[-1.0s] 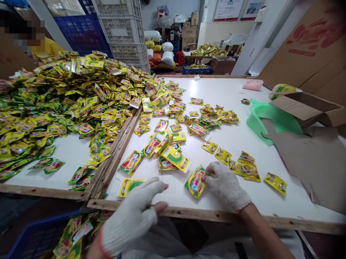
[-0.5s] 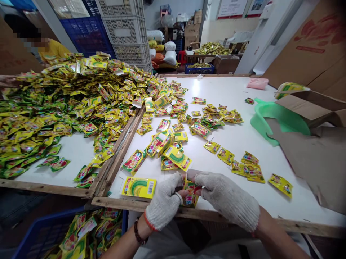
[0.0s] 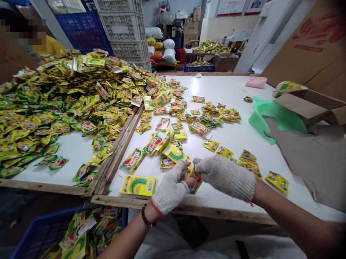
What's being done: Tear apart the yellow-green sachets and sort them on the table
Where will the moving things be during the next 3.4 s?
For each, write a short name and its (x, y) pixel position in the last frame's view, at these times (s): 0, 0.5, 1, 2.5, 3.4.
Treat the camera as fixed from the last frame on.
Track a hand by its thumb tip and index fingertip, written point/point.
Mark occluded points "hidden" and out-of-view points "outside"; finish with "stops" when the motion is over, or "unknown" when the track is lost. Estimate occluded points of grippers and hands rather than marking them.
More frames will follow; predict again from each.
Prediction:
yellow-green sachet box: (193, 178) (185, 186) (186, 186) (185, 193) (183, 194)
left hand: (194, 181)/(192, 166) (181, 170)/(194, 177) (185, 181)/(179, 166) (181, 191)/(184, 192) (180, 185)/(181, 178)
right hand: (202, 172)/(200, 178) (195, 184)/(195, 192) (194, 177)/(186, 176) (197, 190)/(187, 182) (187, 181)/(181, 179)

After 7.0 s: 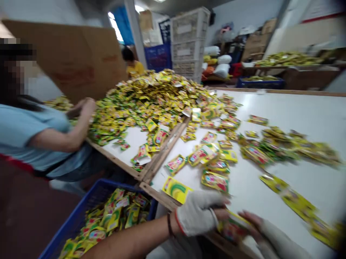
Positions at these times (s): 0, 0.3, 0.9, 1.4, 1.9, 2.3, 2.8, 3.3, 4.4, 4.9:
yellow-green sachet box: (234, 227) (234, 226) (236, 226) (238, 218) (237, 219) (246, 223) (247, 217) (241, 212) (242, 228) (242, 229)
left hand: (231, 216)/(231, 208) (231, 216)/(232, 210) (233, 211)/(231, 214) (238, 215)/(235, 208) (238, 236)/(237, 206) (236, 237)/(246, 212) (257, 236)/(239, 206) (249, 218)/(234, 200) (237, 216)/(230, 212) (241, 224)/(236, 222)
right hand: (247, 224)/(241, 213) (252, 228)/(242, 212) (252, 225)/(240, 216) (256, 206)/(247, 206) (252, 225)/(242, 217) (239, 228)/(243, 250) (266, 242)/outside (258, 224)/(246, 229) (257, 220)/(250, 213) (255, 219)/(248, 211)

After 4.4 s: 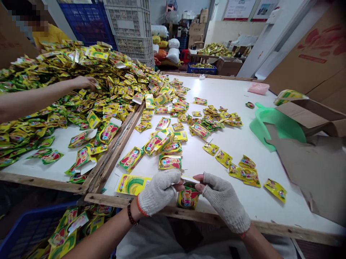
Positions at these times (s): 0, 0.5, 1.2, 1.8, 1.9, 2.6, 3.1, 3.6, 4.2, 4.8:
yellow-green sachet box: (170, 163) (170, 163) (170, 163) (170, 163) (170, 163) (170, 163) (170, 163) (170, 163) (184, 191) (181, 192)
left hand: (184, 187)/(180, 186) (187, 192)/(184, 191) (187, 188)/(187, 189) (184, 197)/(184, 204) (184, 196)/(186, 199) (182, 197)/(188, 197) (186, 199)/(189, 201) (124, 207)/(132, 189) (179, 186)/(176, 173) (179, 182)/(178, 172)
right hand: (197, 183)/(194, 180) (195, 183)/(192, 178) (196, 189)/(191, 188) (201, 198)/(190, 191) (201, 196)/(191, 189) (205, 194)/(204, 197) (207, 200)/(196, 195) (181, 163)/(181, 155) (198, 180)/(197, 172) (191, 182)/(189, 170)

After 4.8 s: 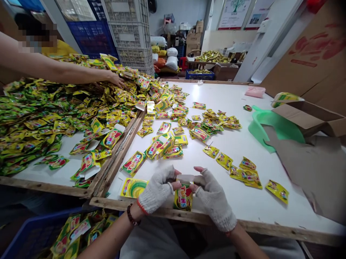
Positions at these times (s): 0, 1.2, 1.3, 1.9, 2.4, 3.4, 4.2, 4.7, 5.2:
yellow-green sachet box: (183, 195) (182, 187) (169, 199) hidden hidden hidden hidden hidden hidden
yellow-green sachet box: (136, 189) (136, 189) (137, 191) (176, 187) (180, 196) (179, 197) (179, 199) (110, 245) hidden
yellow-green sachet box: (165, 145) (165, 145) (165, 145) (165, 145) (165, 145) (165, 145) (165, 145) (164, 144) (187, 183)
left hand: (181, 185)/(180, 175) (147, 177)/(153, 171) (141, 182)/(148, 174) (166, 172)/(166, 172) (177, 187)/(177, 184) (176, 182)/(173, 189) (170, 204)/(182, 201) (162, 152)/(160, 143) (174, 177)/(171, 172)
right hand: (192, 184)/(190, 173) (192, 182)/(190, 177) (180, 196)/(177, 188) (182, 191)/(176, 179) (189, 191)/(187, 186) (187, 186)/(182, 186) (195, 204)/(180, 192) (155, 222)/(147, 206) (185, 188)/(181, 175)

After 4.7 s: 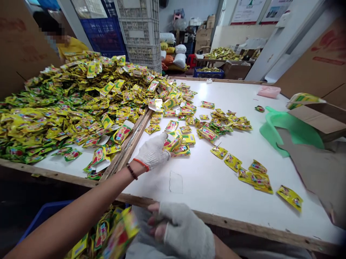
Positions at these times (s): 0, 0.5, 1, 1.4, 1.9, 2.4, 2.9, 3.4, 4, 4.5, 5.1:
yellow-green sachet box: (172, 142) (194, 182) (191, 192) (191, 193) (190, 197) (192, 201) hidden hidden hidden hidden hidden
yellow-green sachet box: (162, 145) (162, 145) (162, 145) (162, 145) (162, 145) (162, 145) (168, 148) (190, 186) (191, 196) stops
left hand: (170, 150)/(168, 141) (183, 175)/(179, 170) (187, 187)/(188, 178) (188, 185)/(187, 173) (189, 185)/(188, 189) (184, 201)/(187, 195) (168, 150)/(164, 146) (186, 184)/(184, 171) (188, 180)/(187, 181) (189, 179)/(188, 184) (184, 196)/(187, 187)
right hand: (163, 217)/(155, 202) (192, 187)/(189, 173) (200, 189)/(201, 181) (200, 185)/(197, 174) (199, 186)/(193, 185) (206, 201)/(193, 193) (179, 193)/(175, 188) (198, 181)/(198, 173) (200, 185)/(194, 181) (199, 183)/(194, 181) (204, 193)/(194, 184)

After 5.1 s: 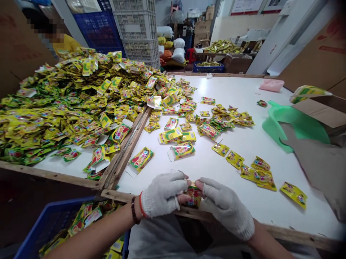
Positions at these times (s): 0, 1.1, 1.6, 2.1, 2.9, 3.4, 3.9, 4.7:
yellow-green sachet box: (141, 159) (188, 183) (188, 192) (188, 194) (123, 239) hidden hidden hidden
yellow-green sachet box: (182, 150) (182, 150) (182, 150) (182, 150) (185, 149) (193, 194) (192, 189) (188, 193)
left hand: (185, 195)/(188, 185) (183, 180)/(177, 165) (186, 182)/(185, 174) (187, 179)/(188, 179) (179, 155)/(180, 145) (182, 165)/(179, 151) (170, 177)/(160, 169) (183, 180)/(182, 176)
right hand: (206, 192)/(195, 182) (198, 185)/(197, 172) (197, 180)/(194, 173) (195, 179)/(190, 180) (167, 222)/(161, 207) (196, 173)/(189, 164) (192, 182)/(191, 181) (200, 190)/(194, 178)

